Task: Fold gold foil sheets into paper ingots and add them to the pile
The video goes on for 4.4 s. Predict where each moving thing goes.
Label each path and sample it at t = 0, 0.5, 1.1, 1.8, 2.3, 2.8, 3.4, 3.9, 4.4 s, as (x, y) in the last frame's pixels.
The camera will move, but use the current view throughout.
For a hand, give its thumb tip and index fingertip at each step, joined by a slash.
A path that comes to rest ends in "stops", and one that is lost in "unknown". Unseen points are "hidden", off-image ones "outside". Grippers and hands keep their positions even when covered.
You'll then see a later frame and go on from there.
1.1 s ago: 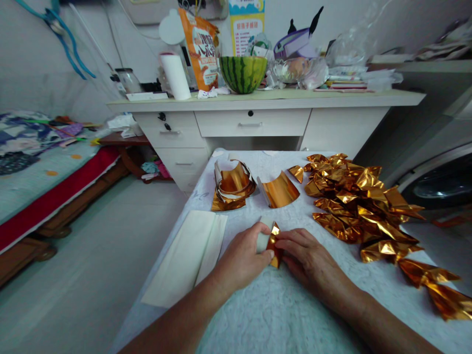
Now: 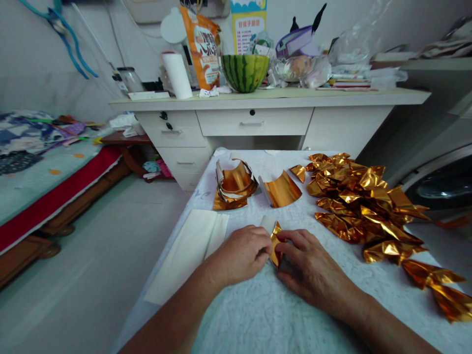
left hand: (265, 254)/(272, 259) (266, 269)/(270, 261) (268, 257)/(268, 262) (268, 256)/(269, 262) (263, 258)/(264, 261) (261, 256)/(263, 262) (261, 259)/(264, 261) (262, 254)/(261, 262) (257, 256)/(262, 262)
right hand: (285, 270)/(273, 255) (280, 260)/(268, 254) (280, 256)/(270, 254) (276, 255)/(275, 261) (276, 254)/(274, 260) (273, 249)/(271, 253) stops

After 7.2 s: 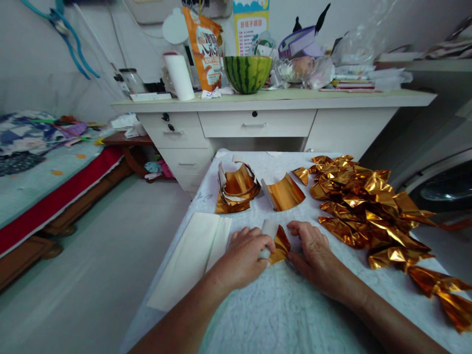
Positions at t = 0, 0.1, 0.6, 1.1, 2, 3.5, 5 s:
gold foil sheet with white backing: (277, 244) (276, 243) (277, 246) (275, 242) (283, 233) (281, 228) (273, 245)
left hand: (265, 260)/(274, 255) (264, 262)/(274, 255) (274, 256)/(272, 244) (273, 259)/(264, 238) (272, 246)/(271, 226) (278, 241)/(276, 223) (266, 251)/(279, 242)
right hand: (293, 251)/(285, 230) (291, 251)/(283, 238) (286, 243)/(279, 241) (289, 239)/(282, 233) (291, 238)/(291, 232) (288, 239)/(291, 230) (280, 270)/(275, 276)

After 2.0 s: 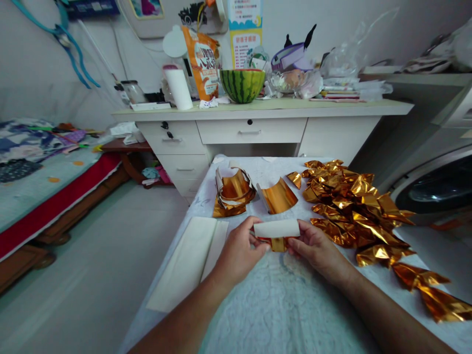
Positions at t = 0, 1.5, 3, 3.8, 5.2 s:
gold foil sheet with white backing: (277, 234) (274, 230) (268, 247) stops
left hand: (267, 248)/(266, 228) (272, 242)/(270, 225) (262, 253)/(273, 244) (261, 260)/(276, 248) (265, 266)/(264, 269)
right hand: (284, 239)/(284, 233) (281, 239)/(285, 231) (273, 270)/(269, 276) (274, 261)/(274, 263) (276, 260)/(272, 261)

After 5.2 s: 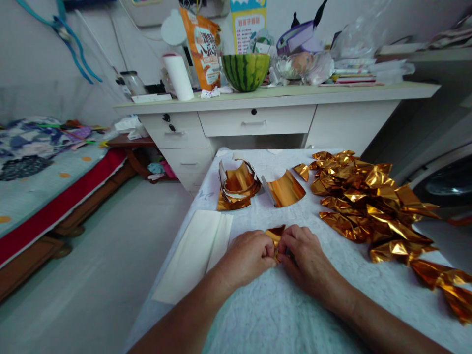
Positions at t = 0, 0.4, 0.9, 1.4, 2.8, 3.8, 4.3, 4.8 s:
left hand: (271, 260)/(270, 263) (270, 262)/(274, 258) (272, 259)/(275, 255) (270, 259)/(275, 256) (271, 257)/(274, 260) (268, 247)/(275, 229) (265, 232)/(270, 232) (266, 233)/(272, 236)
right hand: (282, 254)/(279, 256) (281, 255)/(279, 255) (281, 253)/(279, 255) (288, 252)/(281, 243) (288, 230)/(285, 236) (294, 237)/(287, 236) (289, 241)/(284, 234) (292, 242)/(285, 233)

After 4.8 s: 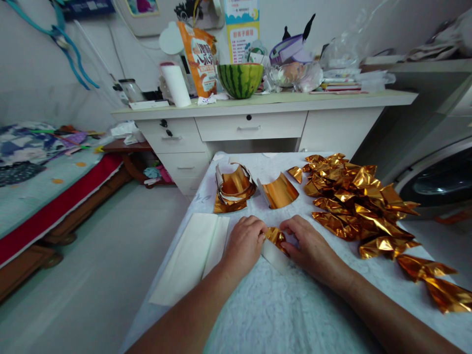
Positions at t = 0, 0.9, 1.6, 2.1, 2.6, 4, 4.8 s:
left hand: (262, 234)/(267, 237) (269, 270)/(273, 258) (274, 265)/(273, 257) (276, 264)/(274, 264) (271, 254)/(274, 260) (271, 252)/(271, 259) (269, 258)/(271, 257)
right hand: (287, 243)/(280, 233) (290, 276)/(278, 261) (294, 272)/(281, 263) (289, 261)/(286, 265) (293, 257)/(285, 256) (288, 255)/(282, 253) (280, 251)/(278, 252)

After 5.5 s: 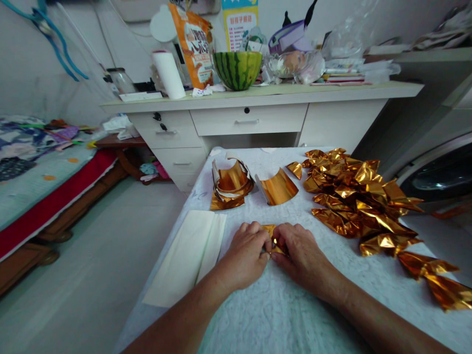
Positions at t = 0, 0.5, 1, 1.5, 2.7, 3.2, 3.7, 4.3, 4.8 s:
left hand: (263, 253)/(270, 253) (263, 254)/(270, 253) (263, 254)/(270, 253) (265, 251)/(270, 243) (261, 240)/(263, 243) (260, 243)/(262, 244) (264, 246)/(270, 251) (272, 249)/(274, 253) (270, 248)/(276, 254)
right hand: (276, 251)/(275, 246) (287, 253)/(269, 235) (294, 257)/(272, 238) (282, 257)/(276, 253) (285, 258)/(283, 262) (281, 260)/(280, 264) (287, 253)/(285, 261) (293, 249)/(288, 253) (285, 249)/(282, 255)

